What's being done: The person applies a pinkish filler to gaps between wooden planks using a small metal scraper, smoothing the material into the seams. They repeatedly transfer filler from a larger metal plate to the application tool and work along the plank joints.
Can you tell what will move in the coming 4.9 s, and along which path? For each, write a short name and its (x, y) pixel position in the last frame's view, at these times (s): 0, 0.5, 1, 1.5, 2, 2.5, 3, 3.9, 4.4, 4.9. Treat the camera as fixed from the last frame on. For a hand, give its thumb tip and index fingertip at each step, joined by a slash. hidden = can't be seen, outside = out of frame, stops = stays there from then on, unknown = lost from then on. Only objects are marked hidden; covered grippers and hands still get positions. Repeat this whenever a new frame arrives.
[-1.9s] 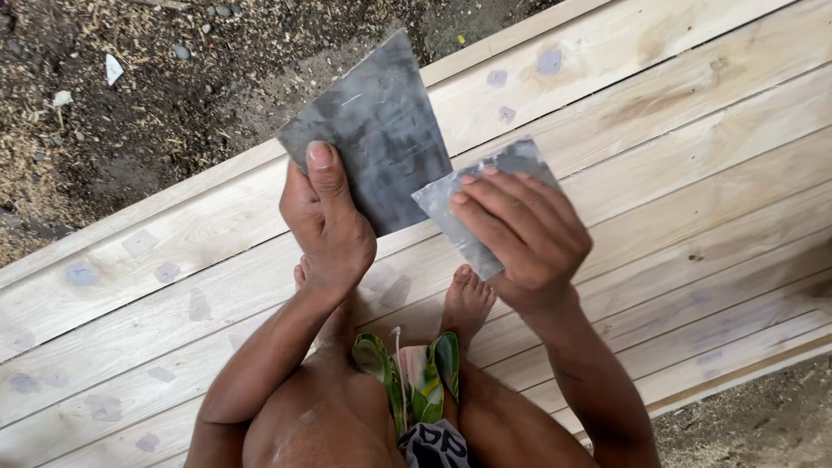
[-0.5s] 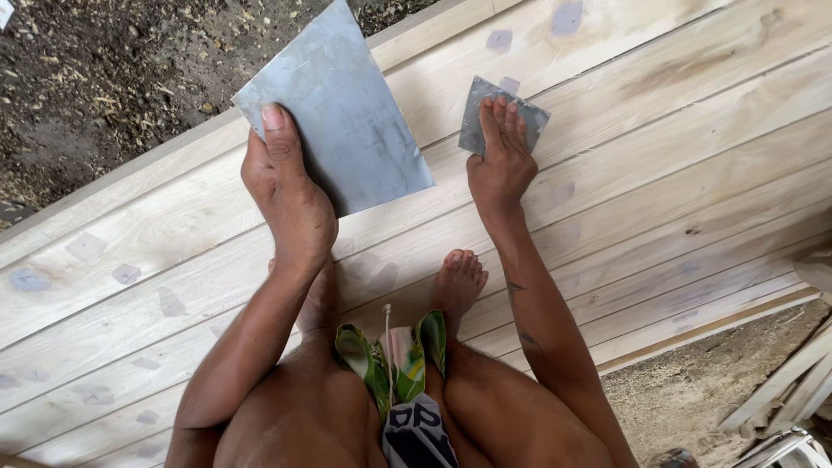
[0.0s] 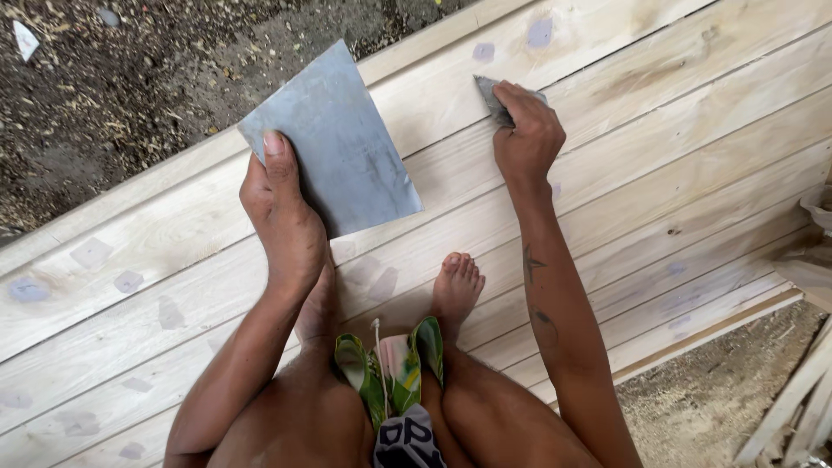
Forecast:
large metal plate: (333, 143) (341, 135) (359, 145) (516, 197) (546, 178) (596, 207) (651, 247) (624, 262) (591, 257) (592, 242)
small metal scraper: (507, 101) (482, 140) (469, 213) (566, 284) (640, 203) (657, 222) (630, 213) (626, 209) (609, 225) (623, 215)
left hand: (271, 141)/(308, 146) (283, 138)/(323, 144) (305, 144)/(328, 131) (501, 175)/(495, 185) (550, 163)/(524, 184) (582, 216)/(578, 218) (602, 219)/(592, 189) (601, 215)/(588, 213) (576, 219)/(563, 229) (583, 212)/(568, 223)
right hand: (512, 122)/(497, 95) (488, 160)/(477, 129) (466, 221)/(460, 195) (571, 288)/(572, 280) (612, 218)/(635, 202) (573, 265)/(623, 237) (640, 281)/(660, 261) (613, 282)/(635, 264) (566, 257)/(596, 230) (559, 242)/(591, 216)

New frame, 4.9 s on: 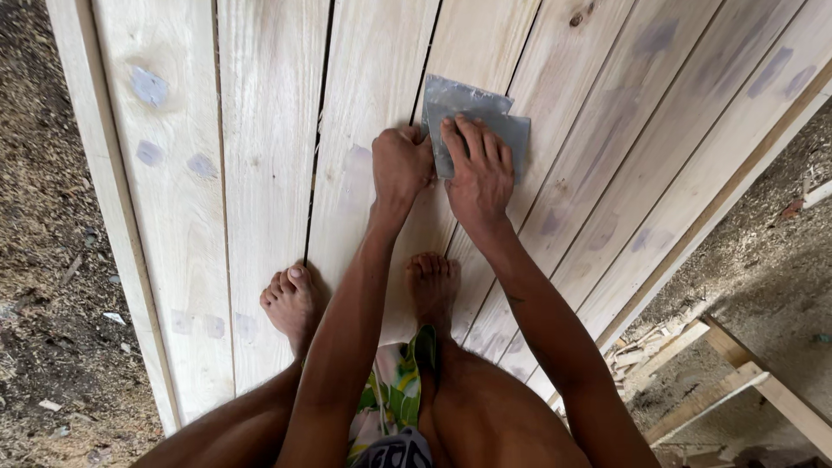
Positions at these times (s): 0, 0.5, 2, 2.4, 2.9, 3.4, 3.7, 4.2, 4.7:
large metal plate: (484, 147) (480, 143) (483, 165) (507, 147) (524, 92) (504, 188) (500, 144) (484, 116) (497, 90)
small metal scraper: (464, 108) (465, 109) (463, 135) (453, 141) (458, 125) (456, 122) (454, 118) (449, 114) (450, 123)
left hand: (435, 136)/(432, 160) (435, 146)/(432, 165) (439, 143)/(429, 158) (446, 147)/(431, 175) (441, 143)/(431, 146) (458, 195)/(448, 164) (452, 196)/(447, 162) (454, 201)/(446, 165) (455, 180)/(444, 146)
right hand: (453, 176)/(448, 130) (462, 161)/(449, 121) (467, 165)/(459, 127) (474, 168)/(477, 128) (530, 126)/(526, 86) (492, 204)/(480, 166) (479, 160)/(469, 128) (464, 146)/(458, 113) (485, 117)/(474, 79)

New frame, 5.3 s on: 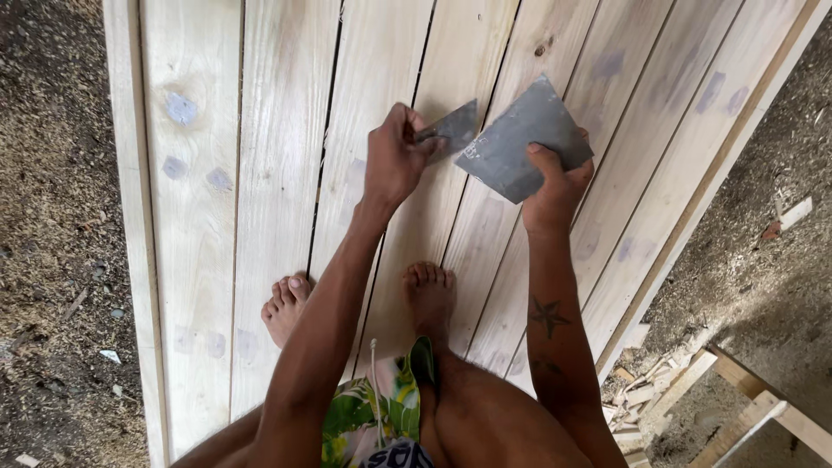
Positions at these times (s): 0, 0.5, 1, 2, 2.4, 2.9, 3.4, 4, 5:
large metal plate: (524, 143) (392, 47) (290, 62) (298, 175) (258, 168) (318, 137) (329, 122) (254, 118) (270, 173)
small metal scraper: (451, 129) (336, 172) (260, 196) (122, 209) (215, 172) (345, 72) (387, 137) (475, 91) (399, 219)
left hand: (440, 139)/(415, 123) (327, 175)/(328, 161) (264, 215)/(249, 195) (112, 212)/(105, 210) (247, 185)/(211, 172) (316, 184)/(375, 172) (282, 167)/(317, 134) (241, 160)/(264, 152) (272, 150)/(304, 164)
right hand: (538, 139)/(552, 125) outside/(412, 25) (270, 2)/(304, 19) (288, 149)/(301, 140) (297, 200)/(256, 201) (318, 203)/(317, 195) (406, 192)/(427, 154) (490, 138)/(497, 123) (416, 240)/(424, 234)

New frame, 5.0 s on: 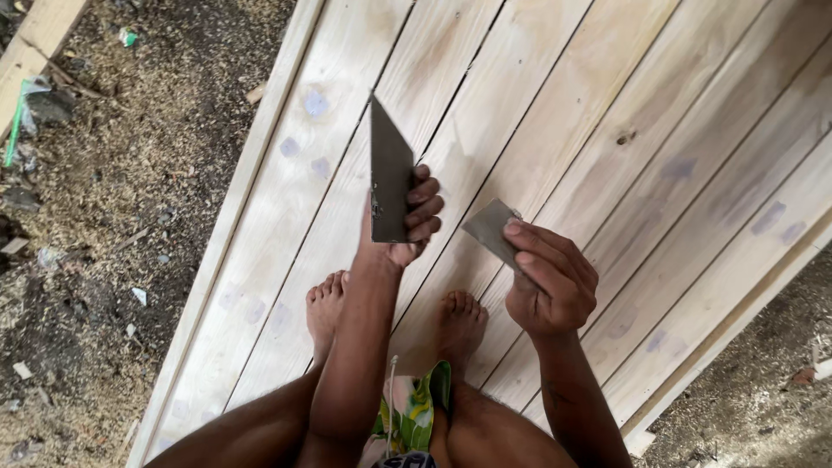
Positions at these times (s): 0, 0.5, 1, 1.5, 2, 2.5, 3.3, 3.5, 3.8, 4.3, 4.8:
large metal plate: (390, 172) (446, 187) (452, 195) (455, 203) (426, 193) (447, 203) (410, 206) (417, 208) (425, 207) (427, 207) (423, 201)
small metal scraper: (502, 237) (438, 278) (449, 264) (449, 264) (617, 130) (551, 69) (454, 76) (458, 80) (465, 84) stops
left hand: (396, 154)/(422, 172) (438, 192)/(477, 209) (440, 204)/(468, 221) (447, 205)/(463, 223) (429, 161)/(439, 196) (411, 165)/(426, 173) (386, 196)/(393, 203) (392, 195)/(397, 204) (400, 192)/(403, 203) (403, 190)/(404, 209) (406, 191)/(407, 193)
right hand: (509, 258)/(522, 254) (426, 310)/(419, 304) (432, 297)/(426, 287) (425, 282)/(430, 260) (622, 135)/(634, 125) (608, 29)/(566, 37) (482, 17)/(478, 51) (486, 21)/(482, 52) (490, 27)/(485, 54) stops

